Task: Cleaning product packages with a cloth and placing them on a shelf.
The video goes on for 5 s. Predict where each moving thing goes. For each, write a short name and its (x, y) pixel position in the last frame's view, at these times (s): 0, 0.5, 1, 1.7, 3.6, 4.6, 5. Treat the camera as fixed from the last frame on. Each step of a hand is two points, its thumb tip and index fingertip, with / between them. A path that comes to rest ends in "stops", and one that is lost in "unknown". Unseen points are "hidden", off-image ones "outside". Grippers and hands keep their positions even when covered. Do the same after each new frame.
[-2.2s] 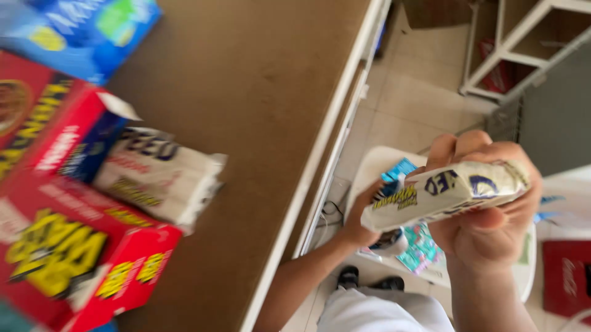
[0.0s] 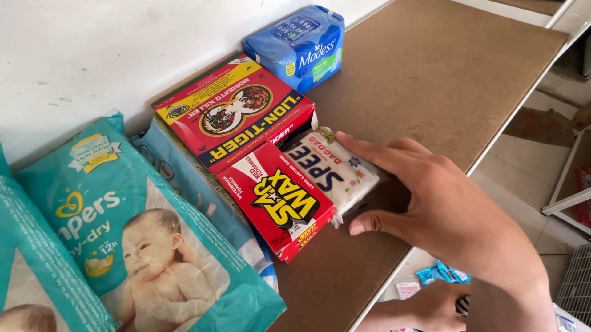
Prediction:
white Speed detergent bar: (331, 172) (331, 179) (318, 215) hidden hidden hidden hidden
navy and white striped cloth: hidden hidden hidden outside (345, 310) (461, 251) (462, 233)
right hand: (349, 233)/(340, 143) (368, 221)/(343, 148) (412, 267)/(414, 228) (497, 300)/(497, 294) outside/(528, 318) (487, 273)/(454, 253) (509, 268)/(448, 232)

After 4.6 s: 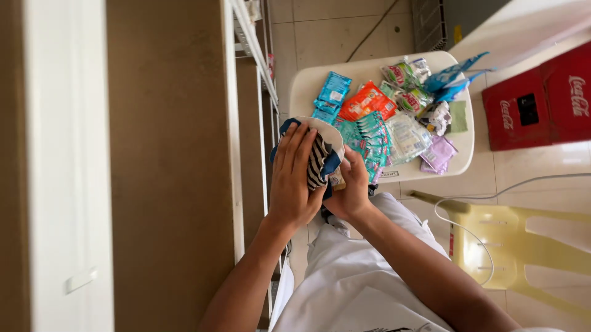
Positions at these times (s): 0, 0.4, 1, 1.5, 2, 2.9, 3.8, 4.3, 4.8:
navy and white striped cloth: (314, 155) (300, 148) (306, 157) (312, 170) (299, 169) (312, 167) (274, 149) (328, 162) (335, 163)
cream Safeguard soap packet: (337, 175) (328, 169) (325, 155) (329, 151) (328, 164) (345, 155) (330, 150) (344, 133) (335, 124)
left hand: (331, 170)/(318, 129) (325, 168)/(304, 121) (314, 175)/(299, 130) (301, 160)/(302, 139) (278, 141)/(300, 151) (322, 151)/(308, 146) (280, 155)/(260, 126) (348, 188)/(348, 139) (340, 182)/(334, 134)
right hand: (347, 146)/(319, 146) (353, 137)/(303, 134) (333, 163)/(314, 140) (328, 158)/(319, 149) (337, 159)/(320, 155) (326, 178)/(327, 148) (330, 148)/(333, 122) (354, 147)/(336, 125) (371, 140)/(339, 119)

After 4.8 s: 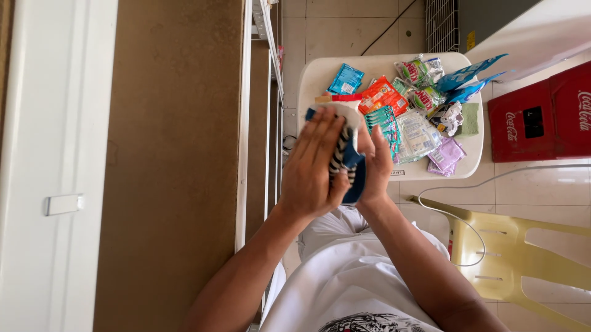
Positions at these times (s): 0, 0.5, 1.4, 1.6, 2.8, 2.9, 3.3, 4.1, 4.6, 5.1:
navy and white striped cloth: (342, 148) (337, 142) (325, 149) (323, 144) (318, 148) (320, 146) (320, 148) (324, 150) (320, 152) (330, 151)
cream Safeguard soap packet: (344, 111) (341, 108) (331, 112) (333, 114) (349, 125) (346, 125) (341, 117) (344, 121) (350, 121) (352, 130)
left hand: (346, 167)/(343, 117) (350, 166)/(347, 118) (341, 167)/(345, 122) (337, 160)/(338, 113) (335, 173)/(355, 136) (337, 171)/(354, 127) (335, 173)/(359, 137) (340, 178)/(367, 155) (333, 171)/(356, 143) (334, 166)/(344, 116)
right hand: (379, 127)/(348, 106) (379, 130)/(346, 117) (379, 128)/(336, 117) (369, 130)/(327, 123) (393, 127)/(343, 112) (388, 130)/(340, 114) (390, 126)/(331, 115) (400, 118)/(352, 104) (399, 117)/(347, 105) (378, 136)/(343, 116)

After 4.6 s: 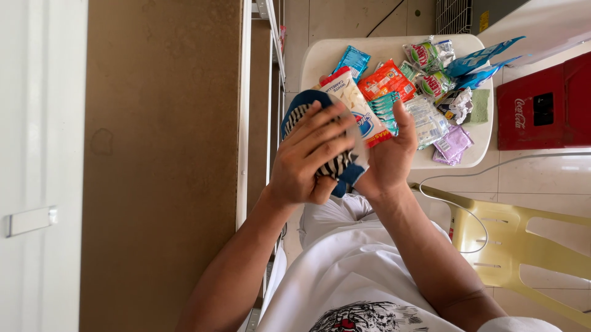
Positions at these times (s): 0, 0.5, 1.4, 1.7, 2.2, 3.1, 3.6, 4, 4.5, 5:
navy and white striped cloth: (321, 141) (332, 140) (335, 138) (318, 134) (325, 138) (292, 113) (320, 141) (316, 137) (289, 122) (323, 139)
cream Safeguard soap packet: (355, 108) (356, 118) (342, 98) (347, 157) (351, 153) (321, 158) (351, 128) (345, 120) (334, 130) (342, 122)
left hand: (334, 162)/(360, 132) (336, 157)/(348, 103) (366, 174)/(376, 125) (329, 123)/(314, 81) (339, 126)/(329, 90) (285, 96)/(282, 90) (332, 128)/(323, 105) (320, 110)/(310, 121) (283, 102)/(293, 115) (324, 114)/(316, 120)
right hand: (407, 104)/(351, 90) (384, 125)/(346, 103) (394, 108)/(340, 104) (377, 129)/(316, 123) (377, 128)/(316, 117) (328, 189)/(308, 130) (336, 142)/(338, 123) (343, 132)/(344, 111) (359, 114)/(339, 111) (344, 126)/(330, 125)

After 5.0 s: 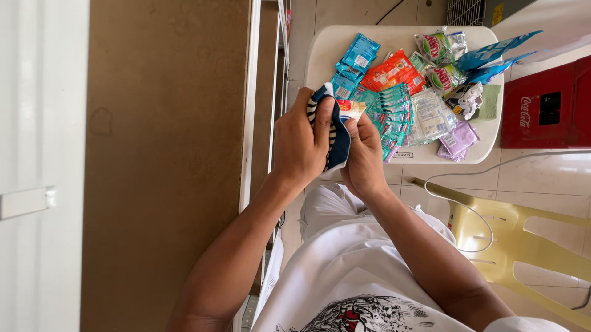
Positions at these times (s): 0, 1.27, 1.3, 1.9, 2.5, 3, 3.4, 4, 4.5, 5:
navy and white striped cloth: (330, 129) (323, 125) (323, 125) (309, 99) (306, 111) (331, 126) (311, 120) (327, 127) (319, 128) (330, 128)
cream Safeguard soap packet: (349, 113) (339, 109) (339, 109) (343, 120) (339, 126) (353, 139) (337, 135) (349, 118) (343, 125) (352, 110)
left hand: (333, 103)/(323, 108) (337, 104)/(327, 106) (339, 105)/(330, 107) (309, 89)/(310, 82) (292, 84)/(301, 113) (340, 102)/(324, 120) (310, 91)/(310, 118) (318, 100)/(322, 118) (313, 92)/(315, 125) (326, 99)/(327, 122)
right hand: (352, 116)/(337, 114) (333, 121)/(347, 95) (335, 121)/(345, 96) (340, 120)/(343, 104) (327, 133)/(331, 119) (324, 149)/(329, 134) (326, 148)/(330, 131) (324, 131)/(337, 120) (332, 134)/(339, 116) (336, 123)/(345, 111)

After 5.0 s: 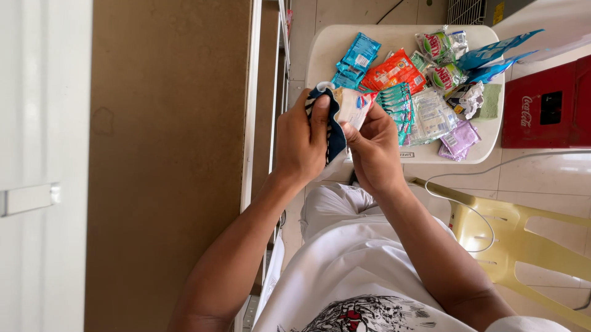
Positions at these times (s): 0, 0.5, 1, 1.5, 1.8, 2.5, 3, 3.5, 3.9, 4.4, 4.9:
navy and white striped cloth: (330, 127) (326, 130) (332, 123) (338, 125) (332, 125) (321, 124) (307, 117) (346, 126) (350, 128) (350, 132) (310, 124)
cream Safeguard soap packet: (352, 109) (353, 115) (363, 98) (376, 89) (373, 95) (344, 120) (344, 119) (358, 111) (370, 105) (386, 96) (396, 105)
left hand: (325, 98)/(327, 121) (325, 99)/(326, 128) (349, 108)/(334, 110) (359, 120)/(341, 112) (344, 109)/(336, 114) (323, 97)/(320, 111) (300, 89)/(309, 103) (385, 155)/(390, 108) (382, 158)/(392, 107) (385, 169)/(386, 147) (284, 107)/(315, 124)
right hand: (336, 122)/(345, 109) (346, 123)/(342, 110) (357, 104)/(356, 93) (378, 98)/(371, 87) (379, 96)/(372, 87) (330, 139)/(335, 125) (359, 112)/(351, 86) (374, 95)/(337, 88) (384, 98)/(342, 85) (405, 87)/(358, 64) (418, 90)/(385, 74)

